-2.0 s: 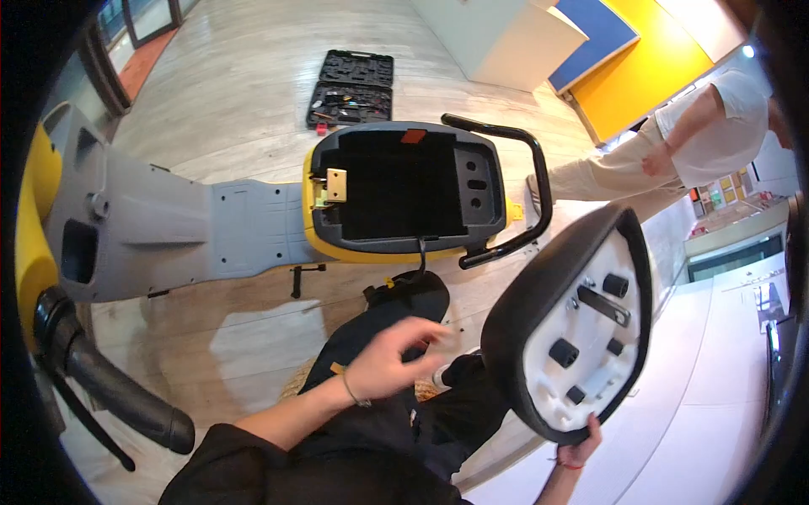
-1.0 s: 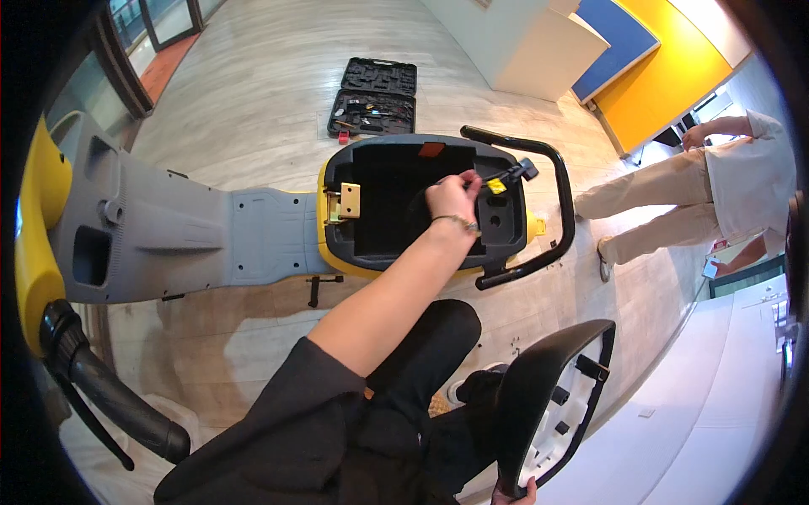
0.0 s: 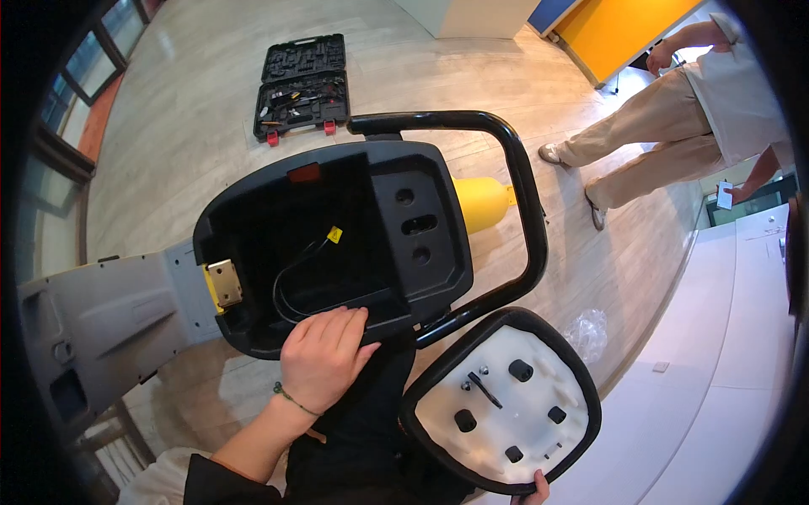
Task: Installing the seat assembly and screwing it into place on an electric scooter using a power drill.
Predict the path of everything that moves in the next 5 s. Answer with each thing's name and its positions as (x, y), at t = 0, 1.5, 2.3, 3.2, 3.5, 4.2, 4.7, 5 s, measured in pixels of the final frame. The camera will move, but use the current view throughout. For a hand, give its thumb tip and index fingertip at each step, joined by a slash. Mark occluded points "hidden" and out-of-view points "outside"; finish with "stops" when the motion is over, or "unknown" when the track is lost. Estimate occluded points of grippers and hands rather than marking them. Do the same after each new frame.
black scooter seat with white underside: (501, 401) (573, 378) (567, 368) (570, 395) (584, 372) (589, 353) (538, 426) (507, 460)
left hand: (371, 347)/(364, 312) (380, 343)/(375, 317) (382, 339)/(369, 321) (319, 321)/(307, 322) (325, 313)/(310, 322) (323, 307)/(308, 313) (315, 303)/(304, 307) (274, 278)/(275, 267)
right hand: (537, 472)/(532, 470) (561, 461)/(551, 451) (561, 457)/(550, 446) (558, 481)/(548, 472) (548, 481)/(557, 473) (556, 473)/(546, 470) (538, 457)/(528, 450) (500, 481)/(495, 472)

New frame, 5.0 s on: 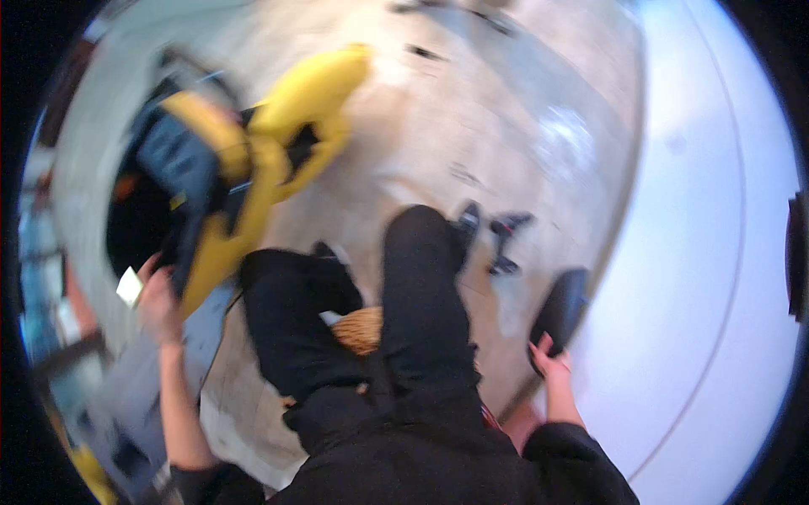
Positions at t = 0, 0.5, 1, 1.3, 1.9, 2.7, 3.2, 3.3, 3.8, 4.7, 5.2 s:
black scooter seat with white underside: (560, 316) (533, 320) (535, 313) stops
black and red cordless drill: (506, 236) (506, 236) (506, 236) (506, 236) (506, 236) (506, 236) (505, 230) (498, 236) (517, 239) (484, 348) (510, 291)
small black screw: hidden (493, 190) (493, 190) (493, 190) hidden hidden hidden hidden hidden (359, 263) (363, 240)
left hand: (162, 276)/(169, 268) (126, 291)/(127, 277) (138, 291)/(129, 282) (145, 269)/(135, 264) (151, 250)/(138, 245) (363, 255)/(403, 252) (354, 251)/(361, 247) (347, 246)/(347, 245) (369, 258)/(366, 262) (249, 316)/(262, 309) (218, 224)/(237, 216)
right hand: (561, 344)/(550, 336) (486, 344)/(476, 337) (478, 211)/(478, 212) (452, 184)/(455, 184) (489, 196)/(492, 195) (414, 296)/(406, 274) (499, 250)/(515, 244) (491, 250)/(511, 245) (505, 239)/(513, 233) (437, 417)/(431, 388) (453, 317)/(446, 294)

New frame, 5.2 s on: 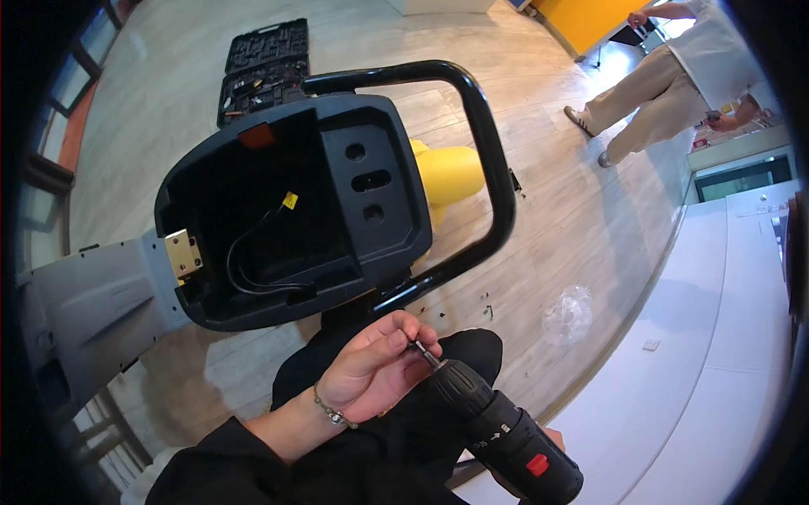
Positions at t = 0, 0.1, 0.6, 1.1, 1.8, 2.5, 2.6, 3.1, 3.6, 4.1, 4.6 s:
black and red cordless drill: (513, 437) (520, 430) (529, 423) (515, 426) (519, 414) (526, 345) (528, 341) (520, 335) (502, 346) (491, 342) (494, 336)
small black screw: (415, 343) (419, 333) (419, 320) (418, 314) (423, 300) (387, 225) (373, 203) (373, 203) (376, 217) (378, 231) (381, 233)
left hand: (393, 333)/(409, 332) (399, 312)/(411, 311) (385, 261)/(404, 269) (386, 262)/(403, 266) (381, 253)/(401, 267) (367, 236)/(392, 230) (367, 235)/(392, 227) (340, 224)/(344, 205) (359, 206)/(363, 187) (359, 233)/(364, 217) (365, 239)/(372, 218)
right hand: (488, 449)/(491, 433) (489, 440)/(497, 426) (498, 424)/(513, 413) (504, 421)/(504, 393) (521, 404)/(516, 361) (507, 360)/(504, 307) (508, 356)/(507, 305) (497, 350)/(501, 320) (489, 372)/(494, 334) (481, 373)/(483, 325) (477, 369)/(481, 332)

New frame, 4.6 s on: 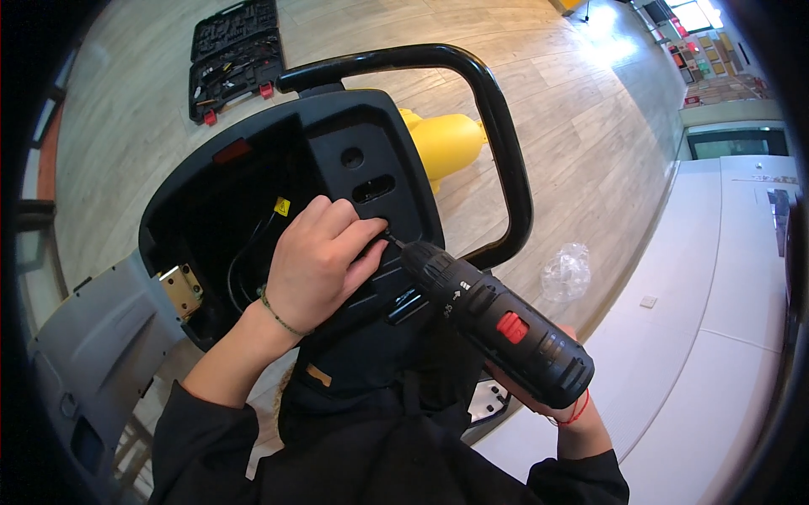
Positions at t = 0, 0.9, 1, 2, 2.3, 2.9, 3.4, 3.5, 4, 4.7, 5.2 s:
black and red cordless drill: (506, 324) (506, 322) (506, 322) (512, 333) (502, 345) (517, 336) (523, 332) (522, 331) (516, 337) (502, 340) (531, 333)
small black screw: (386, 235) (386, 232) (386, 232) (382, 235) (383, 246) (393, 244) (393, 245) (393, 244) hidden hidden (347, 160)
left hand: (371, 248)/(377, 227) (363, 248)/(376, 226) (363, 247)/(376, 226) (358, 267)/(371, 249) (358, 269)/(366, 246) (357, 265)/(367, 238) (355, 264)/(370, 238) (356, 262)/(371, 235) (370, 247)/(374, 229) (368, 245)/(374, 226) (333, 179)/(334, 161)
right hand: (496, 370)/(498, 335) (498, 370)/(502, 329) (499, 370)/(503, 329) (492, 399)/(488, 355) (484, 396)/(489, 352) (504, 398)/(503, 350) (518, 387)/(510, 342) (517, 385)/(507, 339) (503, 382)/(506, 346) (493, 389)/(495, 339) (507, 390)/(514, 341)

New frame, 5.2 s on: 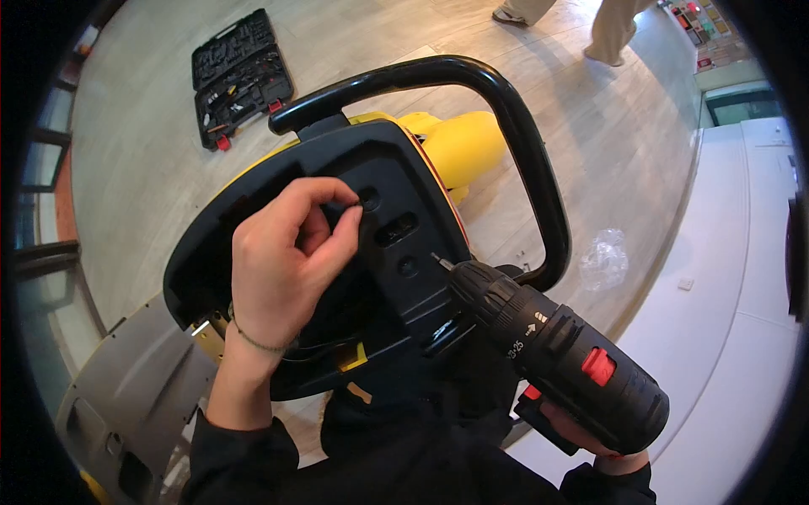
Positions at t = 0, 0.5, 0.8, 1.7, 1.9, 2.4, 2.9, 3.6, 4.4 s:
black and red cordless drill: (569, 360) (531, 367) (531, 366) (531, 363) (531, 361) (536, 319) (554, 282) (552, 274) (548, 257)
small black screw: (362, 203) (370, 200) (371, 199) (376, 198) (374, 199) (368, 201) (368, 201) (363, 202) (336, 202)
left hand: (350, 225)/(348, 206) (348, 208)/(353, 192) (346, 207)/(349, 196) (347, 212)/(350, 196) (347, 216)/(355, 195) (347, 234)/(330, 214) (368, 246)/(337, 221) (369, 239)/(328, 230) (372, 240)/(334, 230)
right hand: (544, 417)/(551, 370) (519, 400)/(517, 358) (520, 397)/(515, 359) (521, 399)/(515, 361) (515, 399)/(513, 353) (510, 393)/(516, 324) (528, 356)/(521, 315) (542, 348)/(537, 292) (536, 363)/(544, 322)

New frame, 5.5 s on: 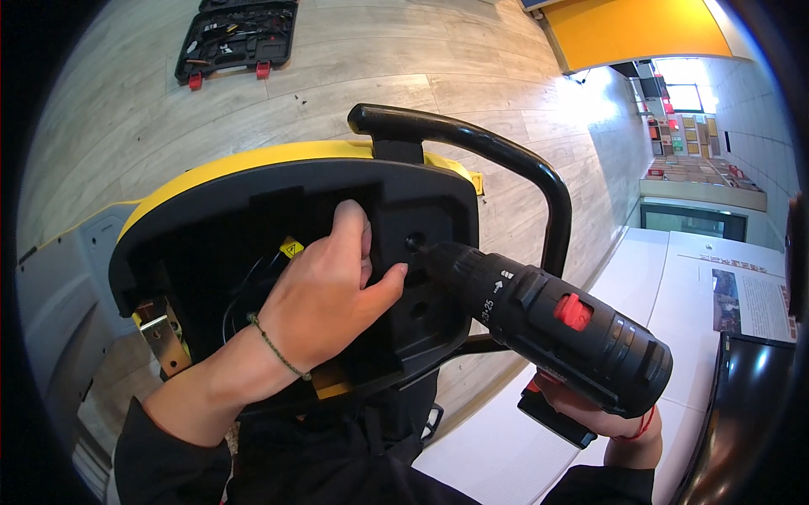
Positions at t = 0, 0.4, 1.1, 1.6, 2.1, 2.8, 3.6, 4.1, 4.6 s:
black and red cordless drill: (559, 326) (558, 331) (548, 338) (548, 339) (551, 331) (550, 324) (492, 462) (460, 456) (462, 447)
small black screw: hidden hidden hidden hidden hidden hidden (396, 348) (413, 346) (424, 359)
left hand: (394, 274)/(364, 253) (394, 275)/(365, 253) (395, 273)/(364, 252) (395, 273)/(362, 248) (398, 286)/(362, 247) (394, 284)/(362, 249) (389, 356)/(421, 342) (406, 352)/(408, 334) (422, 346)/(419, 344)
right hand: (535, 404)/(538, 371) (536, 404)/(541, 369) (536, 404)/(542, 366) (554, 374)/(571, 343) (549, 368)/(564, 335) (551, 370)/(547, 326) (468, 469)/(479, 453) (452, 459)/(450, 446) (447, 459)/(457, 440)

